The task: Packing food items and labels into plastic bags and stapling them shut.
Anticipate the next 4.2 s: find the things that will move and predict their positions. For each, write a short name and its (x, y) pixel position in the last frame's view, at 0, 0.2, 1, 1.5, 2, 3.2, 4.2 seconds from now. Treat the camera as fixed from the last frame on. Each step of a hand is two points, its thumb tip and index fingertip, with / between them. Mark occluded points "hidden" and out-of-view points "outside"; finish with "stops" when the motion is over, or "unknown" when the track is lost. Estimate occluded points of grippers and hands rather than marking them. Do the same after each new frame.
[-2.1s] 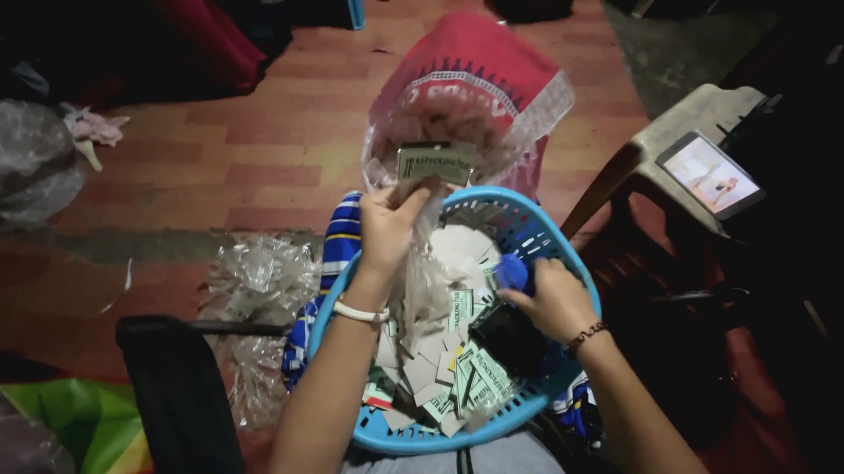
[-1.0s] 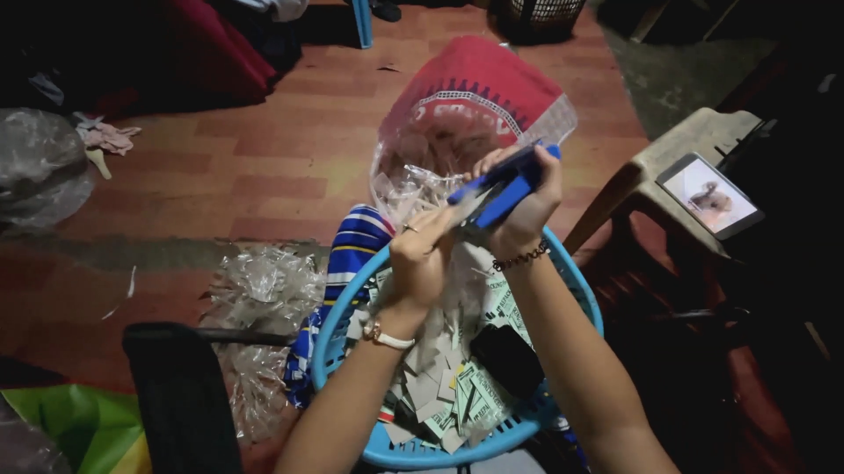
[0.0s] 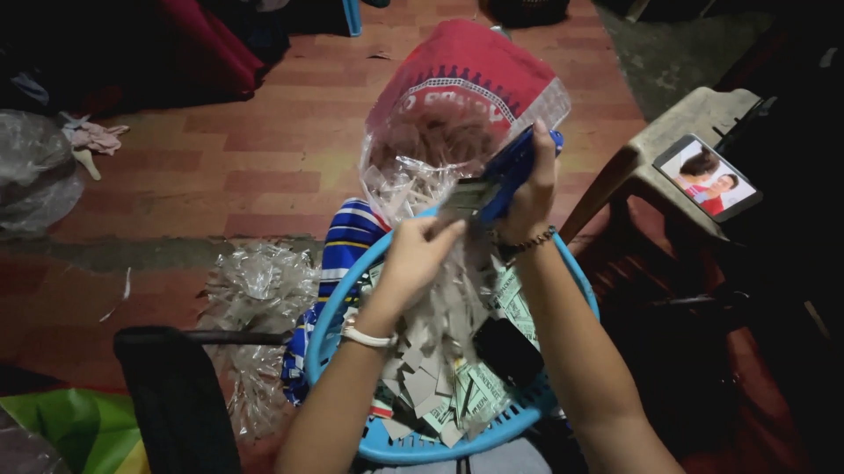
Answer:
blue stapler: (514, 171) (509, 190) (520, 286) stops
bundle of clear packets with green label: (451, 270) (400, 232) (382, 238) (372, 209) (370, 217) (399, 250) (399, 250)
left hand: (461, 232)/(458, 244) (418, 184)/(416, 185) (400, 181)/(394, 194) (422, 204)/(403, 160) (377, 189)/(360, 160) (483, 245)/(495, 224) (452, 206)/(464, 209)
right hand: (529, 113)/(506, 149) (467, 149)/(488, 182) (468, 104)/(460, 86) (431, 110)/(435, 97) (440, 90)/(441, 79) (458, 199)/(452, 187) (481, 182)/(467, 154)

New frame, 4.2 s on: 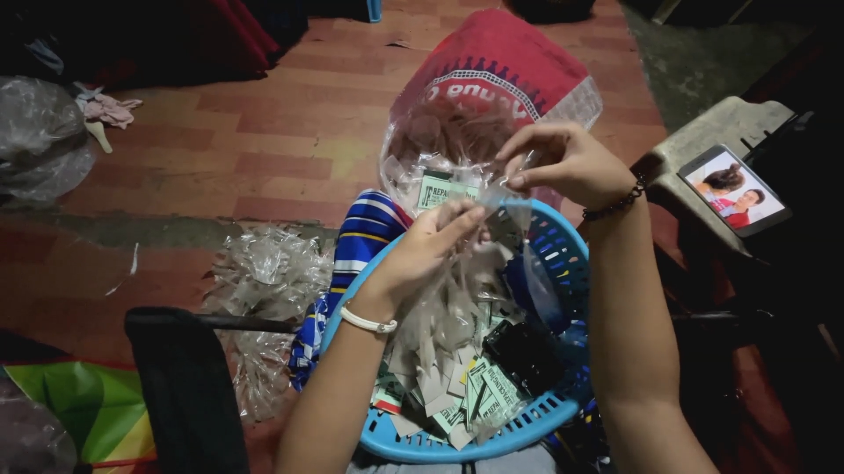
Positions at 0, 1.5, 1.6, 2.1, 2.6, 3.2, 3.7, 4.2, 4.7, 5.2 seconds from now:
bunch of clear food packets: (468, 283) (443, 258) (427, 251) (404, 240) (415, 246) (436, 253) (453, 260) (455, 254) (461, 269) (464, 275)
left hand: (479, 212)/(490, 216) (433, 173)/(467, 176) (409, 169)/(439, 160) (379, 163)/(393, 160) (400, 169)/(418, 177) (409, 176)/(432, 190) (446, 186)/(465, 192) (466, 198)/(476, 192) (487, 211)/(501, 225) (505, 243)/(505, 261)
right hand: (508, 189)/(496, 158) (478, 252)/(477, 235) (472, 274)/(467, 267) (478, 256)/(477, 255) (547, 140)/(549, 134) (439, 248)/(439, 240) (492, 154)/(490, 142) (459, 186)/(476, 180) (473, 166)/(483, 133) (635, 106)/(636, 107)

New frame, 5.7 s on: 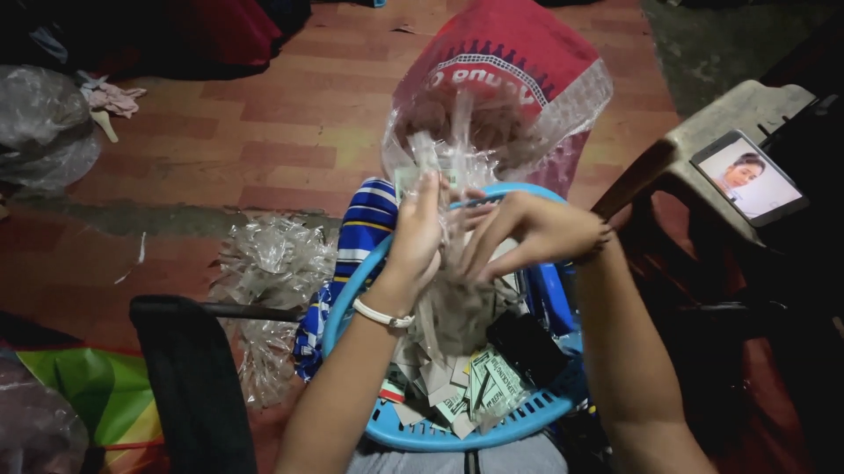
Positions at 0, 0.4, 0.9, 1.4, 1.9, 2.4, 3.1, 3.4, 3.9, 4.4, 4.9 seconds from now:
bunch of clear food packets: (454, 250) (451, 251) (460, 246) (466, 248) (468, 256) (471, 257) (476, 251) (464, 258) (471, 251) (467, 251) (414, 243)
left hand: (430, 171)/(450, 184) (435, 168)/(454, 190) (462, 181)/(480, 177) (474, 197)/(496, 171) (466, 199)/(495, 178) (481, 221)/(517, 200) (467, 186)/(485, 174) (454, 173)/(480, 163) (468, 191)/(492, 182) (490, 195)/(487, 172) (387, 174)/(391, 167)
right hand: (476, 290)/(465, 284) (473, 219)/(477, 215) (496, 160)/(505, 139) (472, 179)/(478, 158) (485, 161)/(504, 108) (483, 184)/(491, 178) (493, 168)/(504, 145) (490, 219)/(501, 199) (476, 180)/(487, 167) (477, 166)/(486, 156) (468, 157)/(473, 129)

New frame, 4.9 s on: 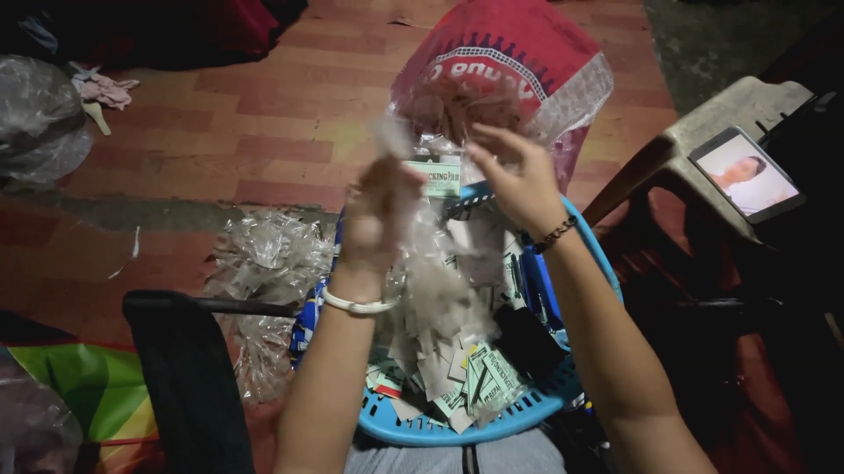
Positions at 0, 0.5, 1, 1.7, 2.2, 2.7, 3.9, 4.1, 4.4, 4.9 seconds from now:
blue stapler: (541, 287) (541, 287) (541, 287) (541, 287) (541, 287) (541, 287) (574, 153) (569, 157) (561, 171) (559, 178)
bundle of clear packets with green label: (431, 240) (462, 231) (523, 324) (450, 244) (454, 244) (449, 245) (467, 263) (474, 264) (476, 265) (482, 274)
bunch of clear food packets: (411, 237) (361, 225) (429, 239) (441, 271) (443, 270) (443, 271) hidden hidden hidden hidden
left hand: (384, 167)/(389, 160) (348, 162)/(352, 138) (444, 175)/(446, 161) (458, 211)/(456, 212) (448, 191)/(448, 210) (485, 183)/(480, 184) (486, 206)/(493, 198) (481, 202)/(487, 189) (497, 211)/(479, 237) (508, 200)/(509, 215)
right hand: (466, 151)/(471, 123) (506, 177)/(519, 174) (514, 241)/(530, 233) (482, 174)/(502, 165) (477, 166)/(514, 114) (468, 171)/(498, 113) (560, 134)/(557, 134) (585, 124)/(554, 131) (591, 133)/(543, 153) (576, 149)/(532, 168)

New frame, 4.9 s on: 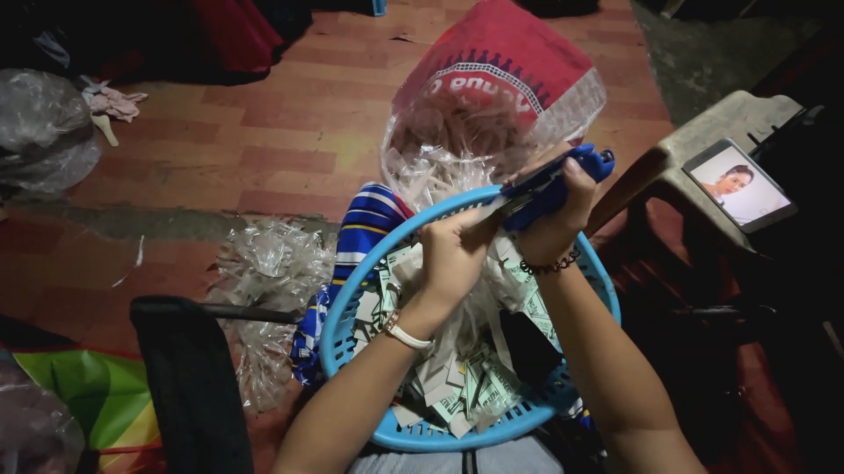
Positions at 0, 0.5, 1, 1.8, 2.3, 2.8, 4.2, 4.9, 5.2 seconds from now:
blue stapler: (554, 184) (566, 181) (521, 238) (529, 292) stops
bundle of clear packets with green label: (481, 276) (480, 289) (375, 238) hidden hidden hidden hidden hidden hidden
bunch of clear food packets: hidden hidden hidden hidden hidden (442, 128) (469, 175) (466, 226) (469, 218)
left hand: (506, 206)/(507, 221) (502, 252)/(512, 241) (362, 147)/(384, 145) (300, 144)/(197, 153) (361, 161)/(319, 127) (397, 171)/(383, 139) (414, 157)/(483, 158) (503, 203)/(510, 211) (482, 184)/(498, 195)
right hand: (571, 158)/(529, 176) (592, 131)/(562, 165) (469, 248)/(497, 255) (471, 234)/(478, 227) (433, 132)/(438, 122) (447, 125)/(451, 134) (501, 197)/(503, 204) (496, 186)/(494, 189) (491, 172)/(499, 154)

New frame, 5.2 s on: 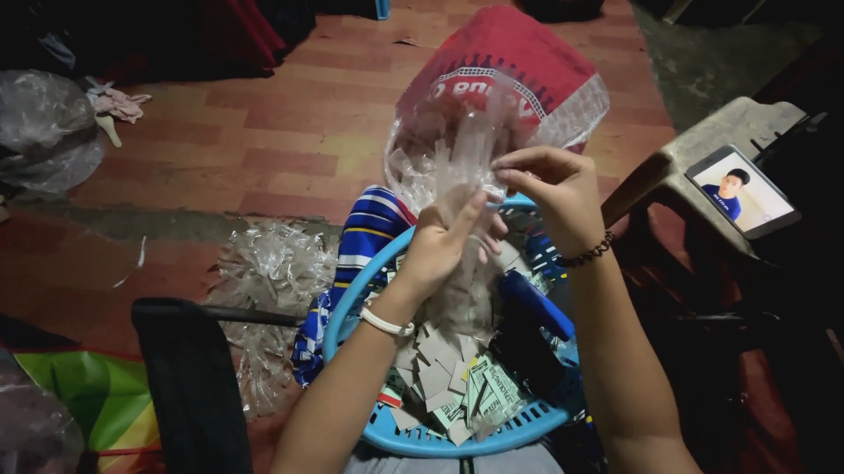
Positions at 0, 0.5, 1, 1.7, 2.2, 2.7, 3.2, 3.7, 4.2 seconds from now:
bunch of clear food packets: (470, 224) (479, 232) (497, 248) (477, 244) (477, 245) (479, 246) (484, 248) (480, 249) (496, 256)
left hand: (483, 191)/(499, 202) (515, 224)/(522, 202) (516, 234)/(527, 221) (487, 192)/(495, 191) (495, 199)/(501, 199) (490, 208)/(486, 234) (471, 201)/(482, 183) (477, 198)/(485, 192) (512, 222)/(515, 216)
right hand: (492, 179)/(500, 161) (507, 169)/(516, 159) (556, 136)/(559, 126) (514, 188)/(527, 181) (491, 165)/(502, 162) (482, 191)/(496, 178) (499, 175)/(514, 139) (474, 199)/(488, 182) (499, 174)/(512, 167)

